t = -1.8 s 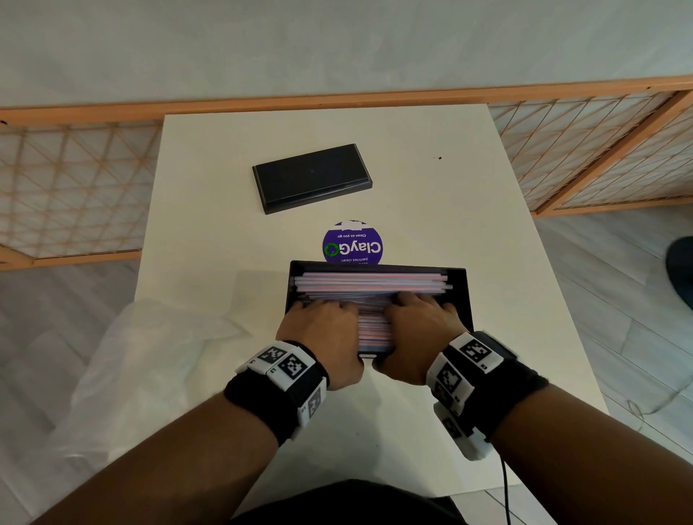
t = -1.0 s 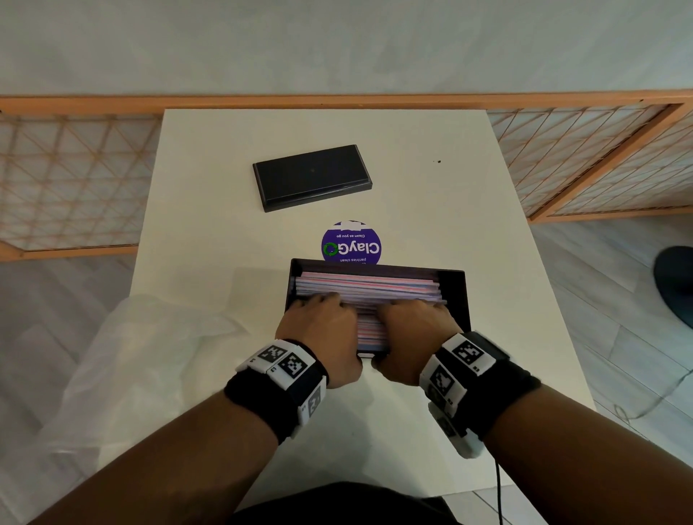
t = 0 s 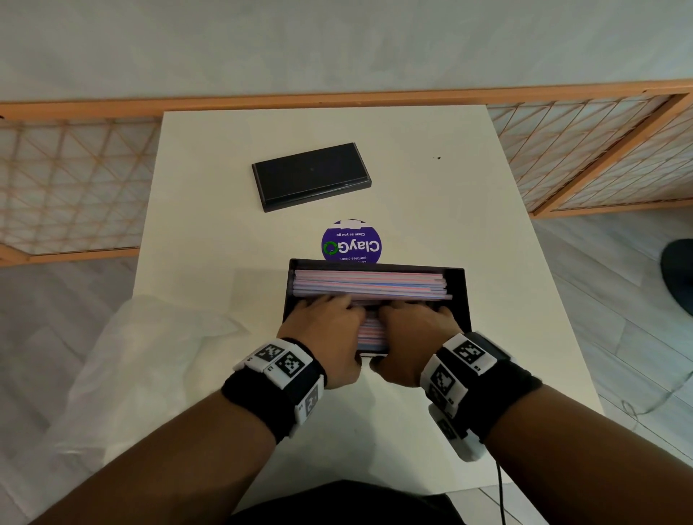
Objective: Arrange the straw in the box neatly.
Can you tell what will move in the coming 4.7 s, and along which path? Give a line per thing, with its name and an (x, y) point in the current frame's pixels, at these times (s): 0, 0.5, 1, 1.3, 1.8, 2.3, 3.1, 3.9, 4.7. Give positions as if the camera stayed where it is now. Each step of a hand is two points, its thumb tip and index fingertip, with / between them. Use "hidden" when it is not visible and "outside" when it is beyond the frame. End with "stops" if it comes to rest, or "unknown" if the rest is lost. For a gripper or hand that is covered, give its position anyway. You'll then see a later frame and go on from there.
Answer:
left hand: (362, 355)/(365, 321) (351, 348)/(354, 314) (356, 353)/(356, 310) (352, 354)/(353, 319) (354, 356)/(351, 325) (356, 356)/(351, 327) (356, 355)/(353, 321) (355, 353)/(353, 325) (362, 354)/(371, 325)
right hand: (372, 358)/(377, 326) (385, 351)/(391, 322) (373, 357)/(381, 319) (393, 359)/(399, 329) (380, 358)/(383, 331) (381, 358)/(381, 332) (381, 356)/(379, 337) (384, 354)/(380, 328) (381, 357)/(372, 337)

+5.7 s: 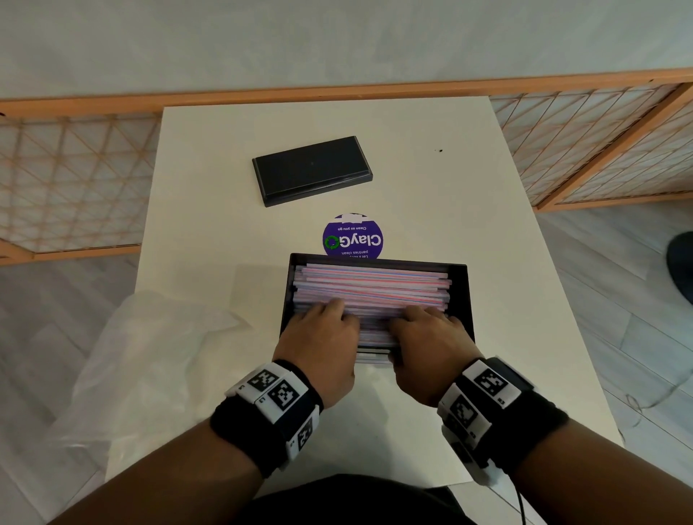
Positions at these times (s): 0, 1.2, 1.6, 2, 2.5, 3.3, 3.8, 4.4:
left hand: (351, 348)/(353, 325) (351, 355)/(356, 342) (341, 349)/(344, 347) (338, 349)/(345, 349) (347, 356)/(306, 251) (349, 351)/(320, 292) (346, 349)/(315, 296) (344, 350)/(318, 267)
right hand: (394, 353)/(390, 336) (384, 359)/(381, 347) (388, 352)/(383, 343) (390, 353)/(388, 350) (345, 369)/(364, 302) (351, 350)/(355, 304) (361, 332)/(380, 317) (368, 320)/(371, 305)

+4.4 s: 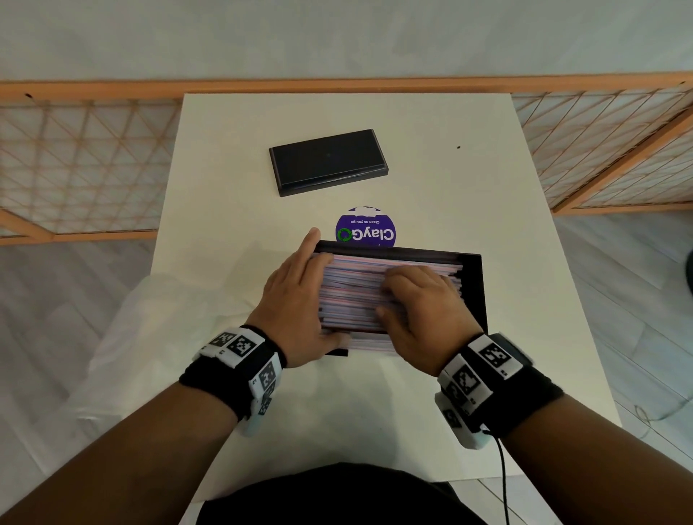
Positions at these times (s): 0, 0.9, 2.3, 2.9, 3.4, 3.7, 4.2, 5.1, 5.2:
bunch of pink and blue straws: (379, 291) (390, 297) (377, 291) (392, 297) (378, 292) (369, 292) (380, 290) (388, 292) (391, 280)
left hand: (353, 340)/(331, 257) (334, 282)/(331, 251) (341, 277)/(334, 250) (337, 279)/(337, 261) (272, 223)/(325, 234) (310, 252)/(340, 254) (324, 263)/(342, 257) (310, 233)/(331, 253) (307, 220)/(332, 244)
right hand: (379, 311)/(383, 297) (360, 370)/(348, 331) (371, 326)/(379, 317) (397, 400)/(394, 388) (410, 338)/(407, 328) (347, 319)/(373, 296) (360, 330)/(374, 319) (471, 291)/(469, 311) (485, 275)/(483, 298)

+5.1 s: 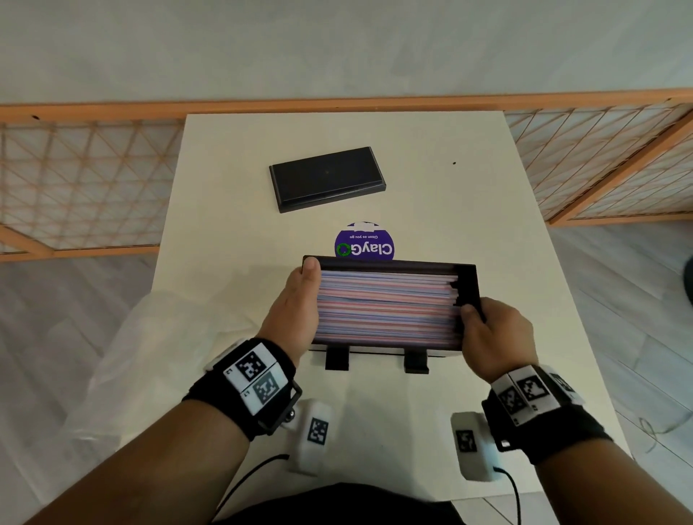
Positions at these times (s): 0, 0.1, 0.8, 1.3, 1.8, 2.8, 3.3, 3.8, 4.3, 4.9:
black rectangular straw box: (392, 305) (396, 294) (381, 297) stops
bunch of pink and blue straws: (387, 307) (390, 296) (373, 299) (375, 298) (373, 299) stops
clear plastic bag: (149, 360) (149, 360) (149, 360) (149, 360) (149, 360) (149, 360) (149, 360) (149, 360) (149, 360) (133, 363)
left hand: (309, 252)/(330, 271) (306, 240)/(331, 261) (294, 239)/(322, 269) (348, 247)/(348, 273) (368, 268)/(361, 297) (362, 253)/(360, 278) (365, 260)/(360, 298) (365, 260)/(360, 299) (369, 262)/(362, 300) (243, 367)/(216, 304)
right hand: (469, 306)/(468, 326) (482, 291)/(480, 313) (457, 292)/(456, 308) (401, 289)/(415, 301) (388, 279)/(392, 287) (388, 269)/(388, 277) (385, 278)/(392, 294) (387, 275)/(391, 289) (388, 269)/(387, 275) (457, 229)/(450, 232)

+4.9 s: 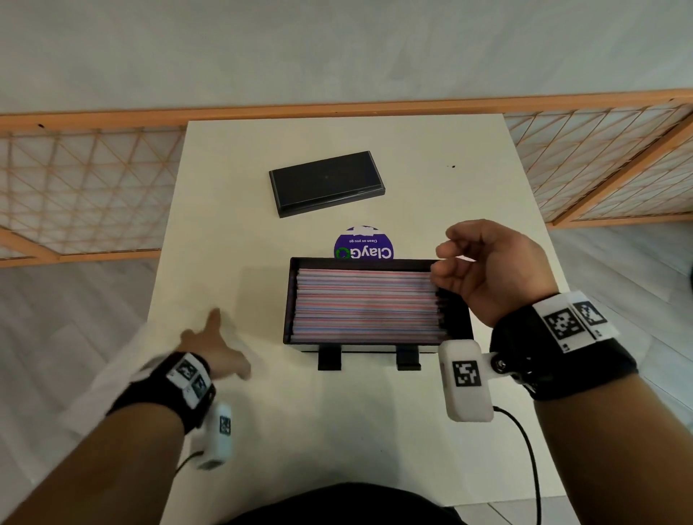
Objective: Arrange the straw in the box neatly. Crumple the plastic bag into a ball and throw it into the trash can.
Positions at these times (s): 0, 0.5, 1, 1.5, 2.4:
clear plastic bag: (132, 368) (193, 150) (383, 212) (377, 239) (238, 278)
left hand: (242, 371)/(215, 308) (210, 149)/(225, 164) (342, 186)/(332, 167) (398, 284)/(380, 221) (305, 292)/(290, 222)
right hand: (453, 233)/(447, 237) (386, 259)/(405, 185) (404, 245)/(415, 246) (362, 261)/(362, 242) (261, 279)/(275, 262)

